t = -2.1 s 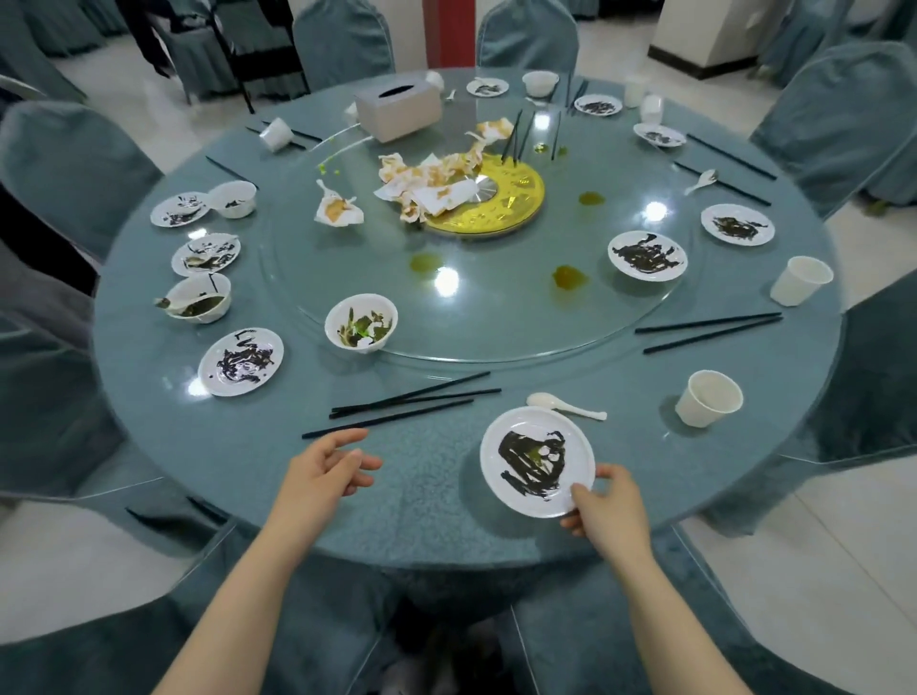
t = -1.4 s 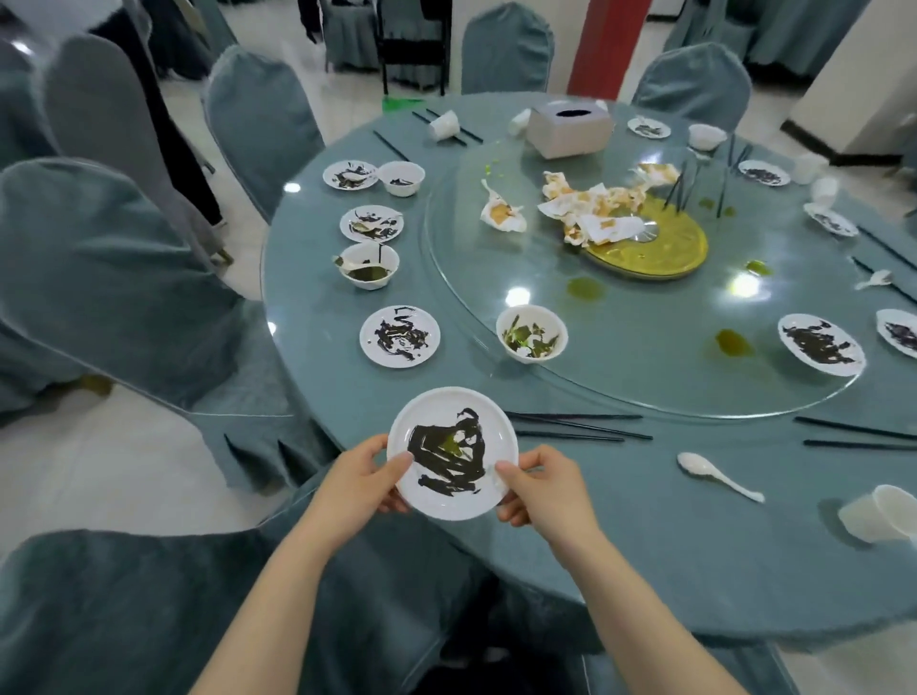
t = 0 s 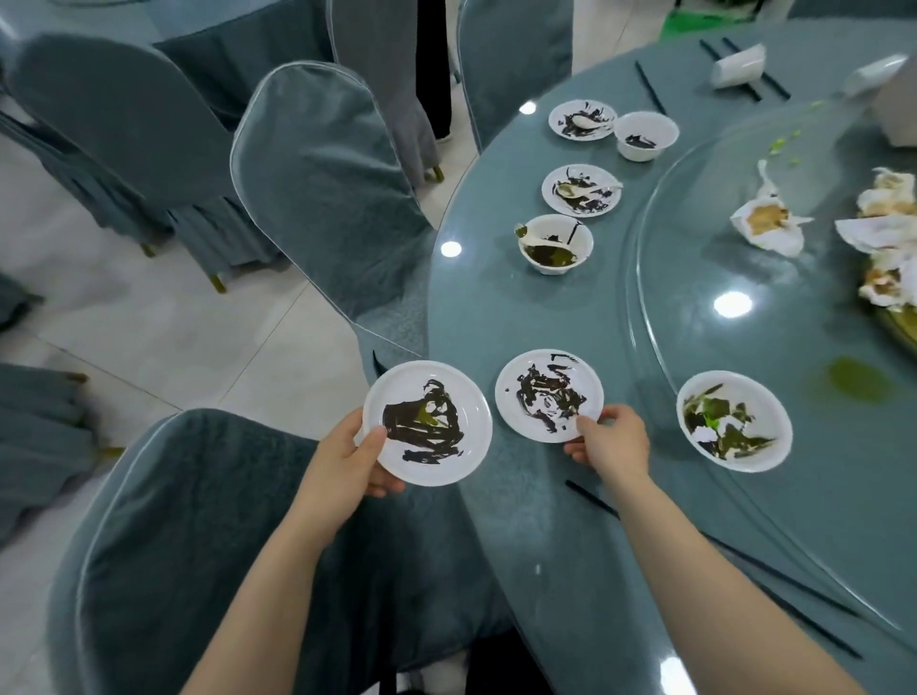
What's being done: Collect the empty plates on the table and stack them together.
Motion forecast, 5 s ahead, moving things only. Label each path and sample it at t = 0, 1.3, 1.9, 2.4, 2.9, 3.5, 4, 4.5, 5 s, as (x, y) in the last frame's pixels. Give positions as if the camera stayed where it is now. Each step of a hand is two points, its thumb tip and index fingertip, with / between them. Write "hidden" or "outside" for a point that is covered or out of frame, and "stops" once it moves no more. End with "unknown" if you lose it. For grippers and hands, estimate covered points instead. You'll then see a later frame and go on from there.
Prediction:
white plate with thick dark sauce streaks: (427, 423) outside hidden hidden hidden hidden hidden hidden hidden
white plate with dark sauce squiggles: (549, 396) hidden hidden hidden hidden hidden outside outside outside
left hand: (382, 423)/(394, 405) outside unknown

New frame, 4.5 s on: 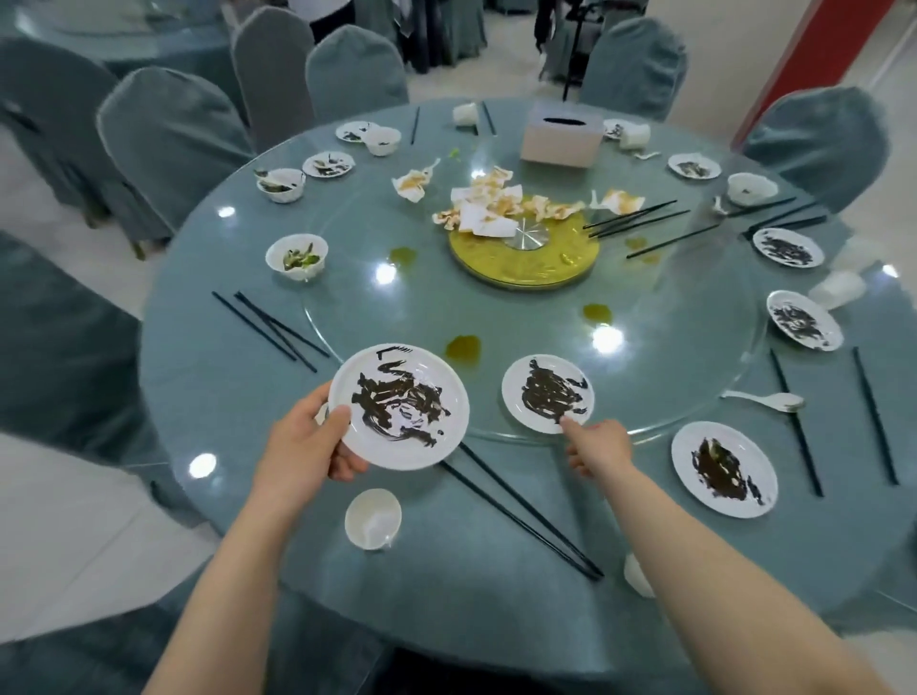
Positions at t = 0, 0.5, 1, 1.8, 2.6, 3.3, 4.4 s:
white plate with dark sauce squiggles: (398, 406) (499, 393) (613, 412) (574, 474) outside hidden hidden
white plate with dense brown sauce patch: (547, 393) (591, 413) (721, 480) (757, 499) outside hidden outside
left hand: (343, 407)/(361, 381) (456, 386)/(467, 364) (568, 398)/(585, 383) (522, 454)/(543, 432) outside unknown
right hand: (562, 417)/(568, 444) (629, 442)/(633, 440) (760, 510)/(767, 517) (799, 551)/(812, 570) outside unknown

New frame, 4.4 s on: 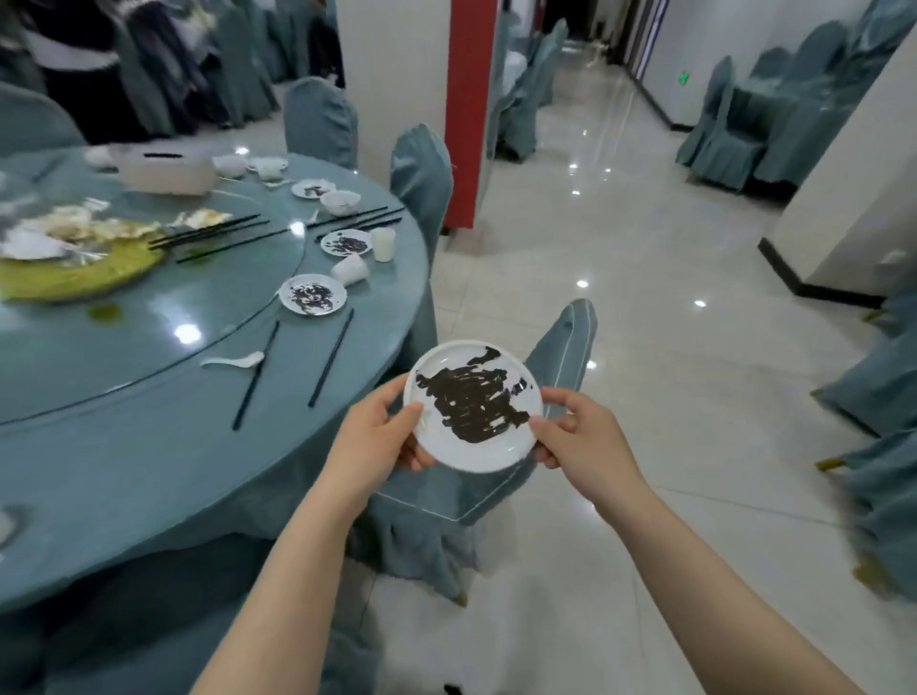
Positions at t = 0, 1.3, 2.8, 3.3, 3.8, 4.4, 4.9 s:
white plate with dense brown sauce patch: (473, 406) (225, 309) (450, 290) (625, 295) hidden hidden hidden
white plate with brown and green sauce: (312, 294) (312, 294) (509, 269) (681, 293) (651, 236) (586, 189) (497, 182)
left hand: (414, 404)/(435, 373) (195, 329)/(190, 306) (422, 297)/(428, 277) (609, 296)/(616, 280) (618, 239)/(626, 228) (568, 194)/(571, 179) (503, 184)/(489, 173)
right hand: (531, 418)/(531, 392) (345, 302)/(352, 304) (541, 278)/(547, 274) (720, 295)/(722, 293) (680, 244)/(676, 223) (610, 192)/(605, 173) (529, 170)/(523, 164)

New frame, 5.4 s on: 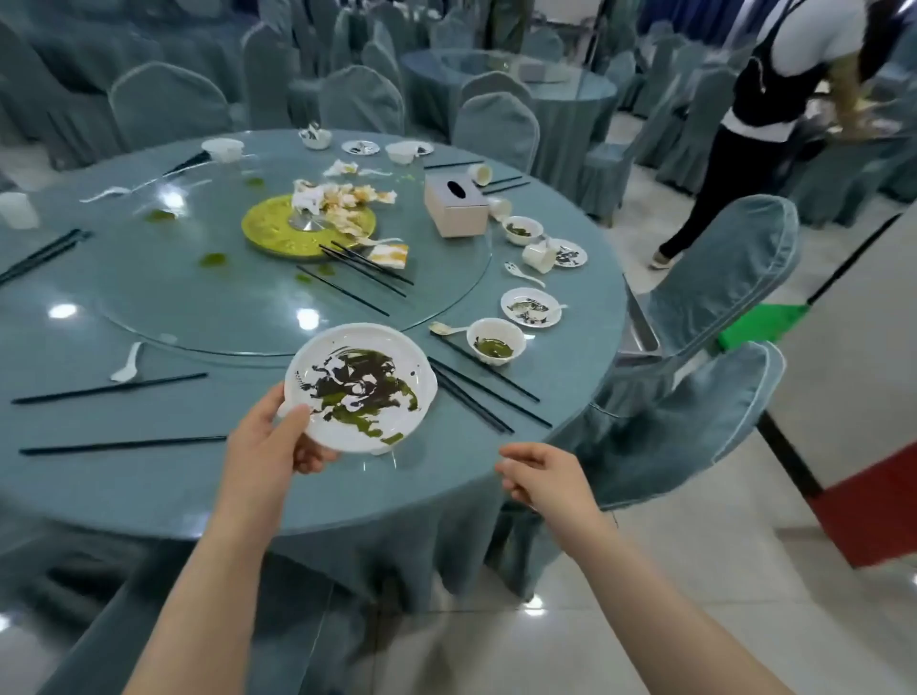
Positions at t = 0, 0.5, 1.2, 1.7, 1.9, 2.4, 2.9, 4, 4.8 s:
white plate with brown and green sauce: (360, 387) (297, 347) (294, 363) (387, 394) (438, 402) hidden hidden hidden hidden
white plate with dark sauce and green speck: (398, 381) (398, 381) (406, 352) (493, 353) (553, 368) (698, 393) (848, 373) (658, 260) (594, 277)
left hand: (302, 413)/(312, 379) (248, 375)/(247, 344) (247, 391)/(240, 360) (335, 414)/(338, 380) (390, 415)/(399, 385) (637, 393)/(652, 365) (805, 374)/(809, 351) (657, 263)/(645, 250) (623, 287)/(605, 281)
right hand: (502, 467)/(501, 456) (433, 396)/(440, 396) (440, 362)/(437, 352) (531, 371)/(540, 357) (590, 388)/(602, 376) (743, 405)/(744, 385) (884, 389)/(898, 363) (707, 248)/(705, 243) (615, 288)/(609, 286)

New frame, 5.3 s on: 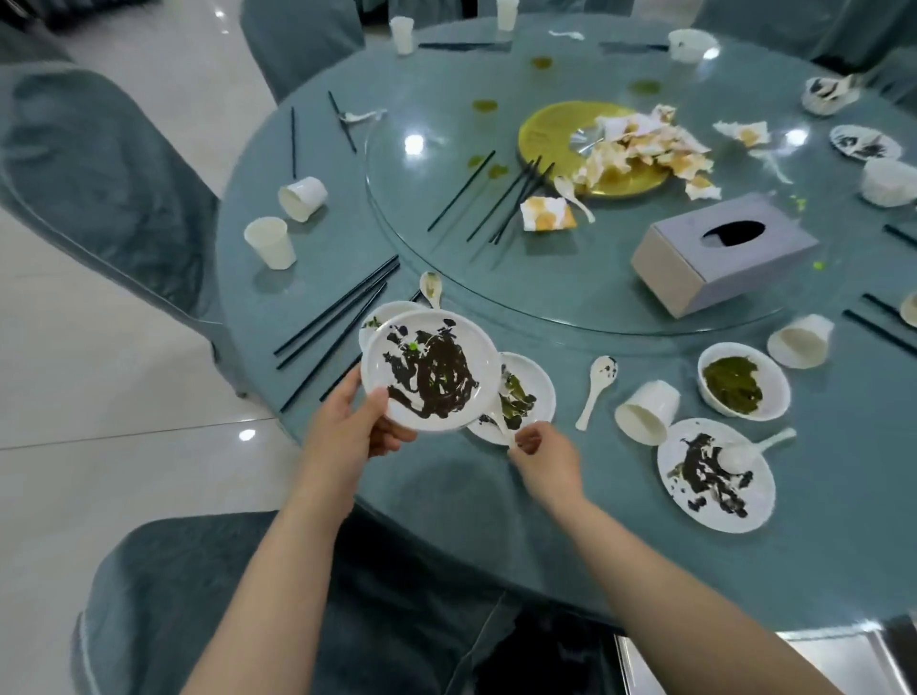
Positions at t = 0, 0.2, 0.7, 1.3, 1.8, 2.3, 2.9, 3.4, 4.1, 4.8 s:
white plate with dark sauce and green speck: (430, 370) (464, 376) (516, 391) (510, 393) (532, 411) (538, 434) (490, 541) hidden hidden hidden
white plate with dark sauce blotches: (715, 474) (715, 474) (715, 474) (715, 474) (705, 475) (702, 496) (591, 506) (548, 519) (729, 608) outside
stained white soup spoon: (497, 416) (524, 419) (606, 384) stops
left hand: (384, 390)/(385, 359) (419, 395)/(421, 367) (480, 407)/(488, 385) (480, 419)/(474, 413) (495, 445)/(486, 426) (487, 473)/(486, 446) (428, 563)/(430, 522) (455, 557)/(456, 522) (667, 621)/(658, 564) outside
right hand: (512, 448)/(515, 439) (537, 452)/(536, 442) (586, 432)/(592, 418) (664, 477)/(658, 471) (754, 519)/(786, 498) (762, 540)/(772, 555) (686, 603)/(676, 542) (647, 574)/(625, 538) outside/(846, 683) unknown

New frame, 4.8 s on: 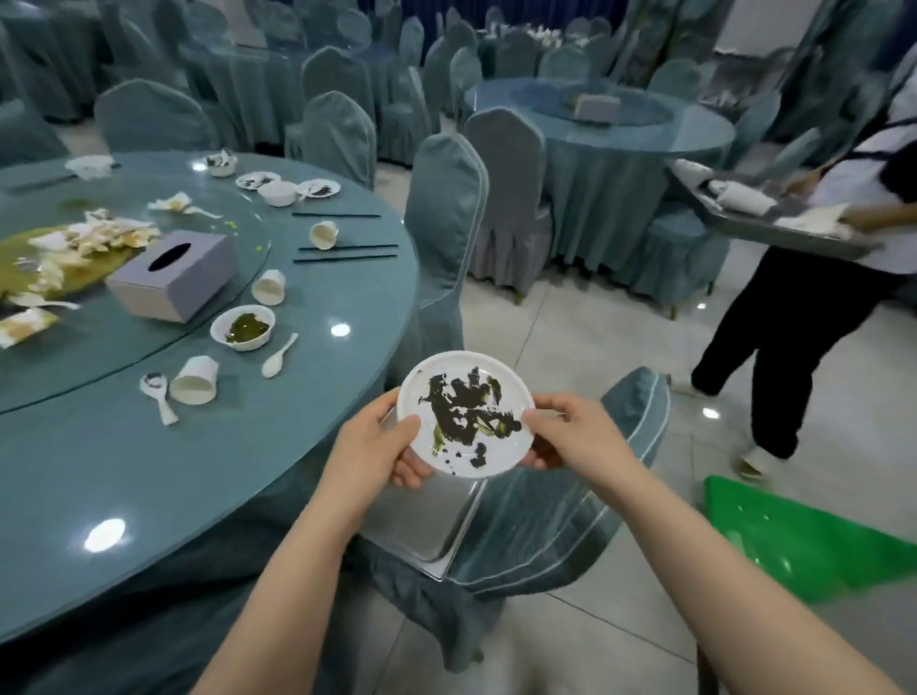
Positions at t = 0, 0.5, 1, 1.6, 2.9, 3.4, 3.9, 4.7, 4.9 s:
white plate with dark sauce blotches: (466, 414) (714, 327) (742, 281) (668, 197) (462, 132) (423, 125) (386, 126) (369, 141) (369, 139)
left hand: (412, 422)/(425, 390) (662, 337)/(667, 314) (710, 286)/(715, 267) (652, 203)/(649, 191) (464, 141)/(453, 134) (427, 135)/(417, 127) (397, 137)/(384, 134) (380, 154)/(369, 150) (382, 152)/(371, 148)
right hand: (528, 417)/(512, 408) (768, 328)/(755, 329) (802, 278)/(793, 275) (750, 199)/(741, 198) (491, 114)/(490, 111) (421, 121)/(420, 119) (380, 140)/(378, 141) (331, 181)/(331, 185) (324, 169)/(324, 173)

